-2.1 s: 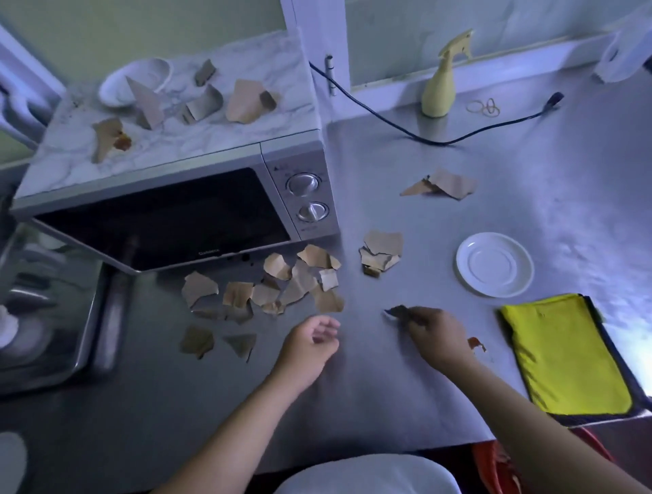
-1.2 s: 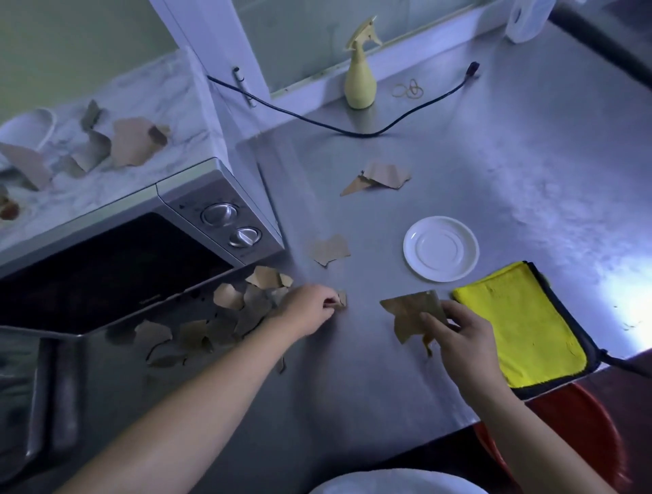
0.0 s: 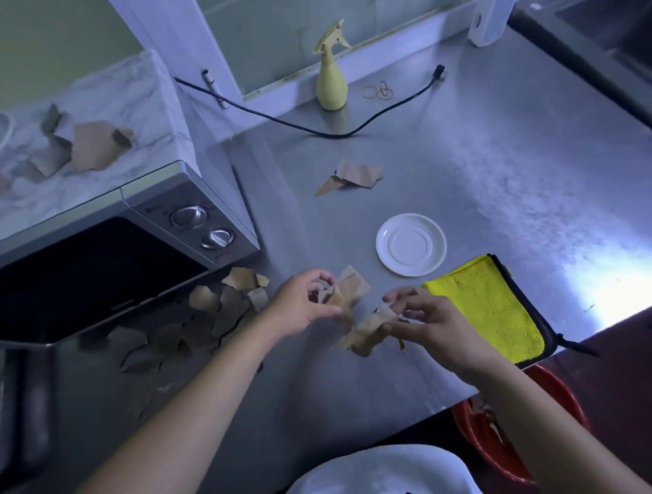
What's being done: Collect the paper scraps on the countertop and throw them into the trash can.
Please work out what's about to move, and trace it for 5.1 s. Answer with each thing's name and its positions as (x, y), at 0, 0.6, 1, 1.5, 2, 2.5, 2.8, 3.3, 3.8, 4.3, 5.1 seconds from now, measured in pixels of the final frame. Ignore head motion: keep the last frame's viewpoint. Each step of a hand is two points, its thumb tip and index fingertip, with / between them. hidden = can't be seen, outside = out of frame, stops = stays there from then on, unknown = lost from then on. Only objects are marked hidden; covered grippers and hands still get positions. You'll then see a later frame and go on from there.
stack of brown paper scraps: (370, 329) (347, 321) (323, 311) (279, 343) (258, 374) (249, 391) (244, 413) (248, 420) (242, 407) (235, 441) outside
overlapping brown paper scraps: (352, 176) (352, 176) (352, 176) (332, 189) (330, 228) (350, 244) (343, 221) (314, 240) (298, 338) hidden hidden
left hand: (340, 315)/(335, 289) (329, 322)/(331, 297) (309, 321)/(308, 306) (266, 360)/(259, 347) (247, 394)/(241, 380) (236, 409)/(230, 396) (234, 433)/(225, 420) (237, 440)/(227, 430) (234, 420)/(227, 409) (217, 440)/(209, 409) outside/(204, 493)
right hand: (383, 327)/(387, 327) (355, 315)/(364, 292) (344, 254)/(349, 243) (346, 183)/(345, 185) (339, 224)/(333, 225) (358, 227)/(354, 218) (338, 204)/(343, 206) (316, 235)/(316, 244) (292, 344)/(281, 309) (233, 432)/(234, 420) (214, 482)/(220, 459)

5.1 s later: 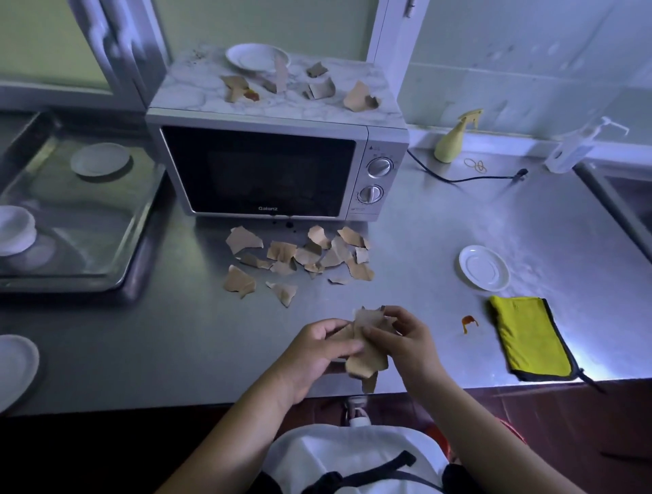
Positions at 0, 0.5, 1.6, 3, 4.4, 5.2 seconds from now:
stack of brown paper scraps: (367, 344) (310, 341) (319, 344) (296, 366) (330, 326) (299, 355)
brown paper scrap: (360, 270) (360, 269) (367, 290) hidden hidden hidden
left hand: (361, 339)/(365, 331) (303, 347)/(300, 332) (315, 348)/(310, 336) (293, 376)/(287, 360) (338, 333)/(326, 320) (297, 358)/(287, 344)
right hand: (364, 331)/(371, 320) (367, 257)/(377, 255) (376, 295)/(377, 279) (356, 245)/(369, 237) (335, 336)/(351, 335) (345, 269)/(339, 261)

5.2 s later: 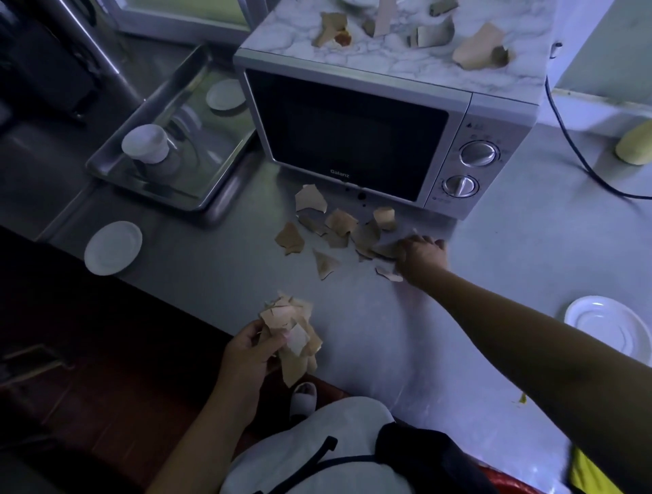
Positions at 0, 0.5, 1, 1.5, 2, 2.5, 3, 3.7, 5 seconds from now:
stack of brown paper scraps: (291, 333) (305, 329) (325, 335) (300, 329) (298, 330) (273, 337) (258, 307) (282, 314) (253, 311)
large brown paper scrap: (388, 249) (344, 319) hidden hidden hidden hidden hidden hidden hidden
narrow brown paper scrap: (388, 274) (388, 274) (388, 274) (388, 274) (369, 268) (323, 273) (325, 275) hidden hidden
curled brown paper scraps: (379, 224) (379, 224) (379, 224) (379, 224) (379, 224) (379, 224) (379, 224) (379, 224) (356, 265)
small crumpled paper scrap: (365, 250) (365, 250) (365, 250) (365, 250) (365, 250) (365, 250) (365, 250) (365, 250) (366, 284)
left hand: (286, 335)/(286, 318) (301, 330)/(305, 318) (329, 334)/(328, 318) (296, 330)/(295, 310) (293, 330)/(293, 312) (267, 342)/(266, 321) (252, 313)/(256, 299) (270, 324)/(282, 306) (248, 313)/(251, 298)
right hand: (400, 263)/(399, 252) (351, 327)/(344, 320) (329, 329)/(336, 293) (382, 281)/(387, 263) (368, 266)/(373, 272) (327, 259)/(325, 261) (322, 272)/(333, 274) (291, 325)/(296, 322) (369, 259)/(360, 260)

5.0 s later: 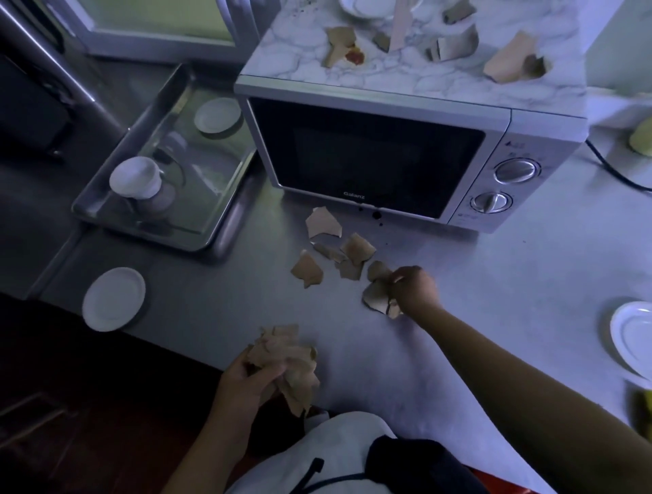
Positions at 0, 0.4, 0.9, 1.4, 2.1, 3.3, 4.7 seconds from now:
stack of brown paper scraps: (286, 365) (298, 369) (292, 385) (288, 387) (322, 391) (294, 390) (261, 424)
curled brown paper scraps: (380, 289) (385, 268) (374, 282) (365, 289) hidden hidden hidden
small crumpled paper scrap: (393, 309) (398, 292) (398, 292) (398, 292) (398, 292) (341, 346) hidden
left hand: (282, 369)/(282, 348) (293, 372)/(291, 353) (289, 390)/(286, 369) (285, 390)/(281, 369) (324, 397)/(327, 372) (293, 399)/(289, 375) (260, 420)/(254, 399)
right hand: (395, 284)/(386, 286) (397, 250)/(396, 259) (376, 278)/(385, 270) (375, 293)/(372, 289) (342, 391)/(336, 367) (354, 361)/(353, 367) (365, 256)/(374, 240)

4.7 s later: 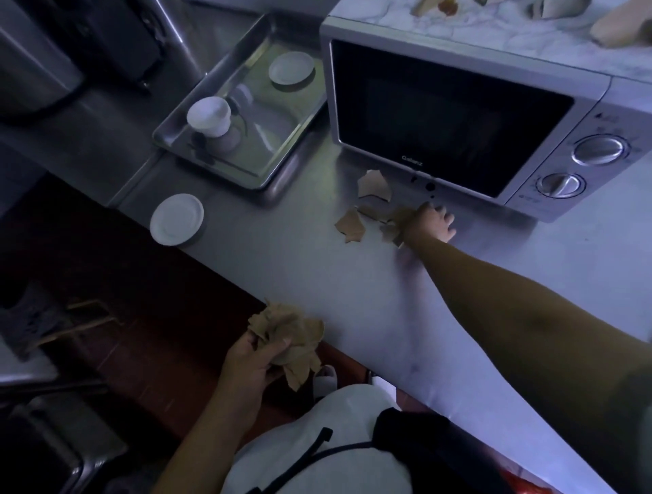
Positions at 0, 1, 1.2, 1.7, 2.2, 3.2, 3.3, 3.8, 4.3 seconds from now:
stack of brown paper scraps: (288, 341) (304, 333) (307, 328) (314, 321) (324, 321) (285, 341) (290, 340) (312, 317) (339, 296)
creased brown paper scraps: (398, 223) (405, 243) (409, 247) (335, 313) hidden hidden hidden hidden hidden
brown paper scrap: (350, 225) (350, 225) (350, 225) (350, 225) (350, 225) (348, 236) (350, 246) (374, 273) (367, 284)
left hand: (288, 338)/(286, 320) (303, 333)/(304, 315) (308, 329)/(308, 312) (317, 315)/(318, 303) (315, 313)/(332, 301) (283, 342)/(282, 326) (287, 341)/(286, 324) (311, 321)/(313, 305) (343, 299)/(347, 284)
right hand: (410, 224)/(422, 211) (412, 245)/(420, 234) (413, 247)/(416, 249) (345, 312)/(340, 312) (337, 316)/(328, 274) (353, 245)/(349, 234) (357, 250)/(350, 245) (382, 277)/(374, 284) (377, 287)/(370, 312)

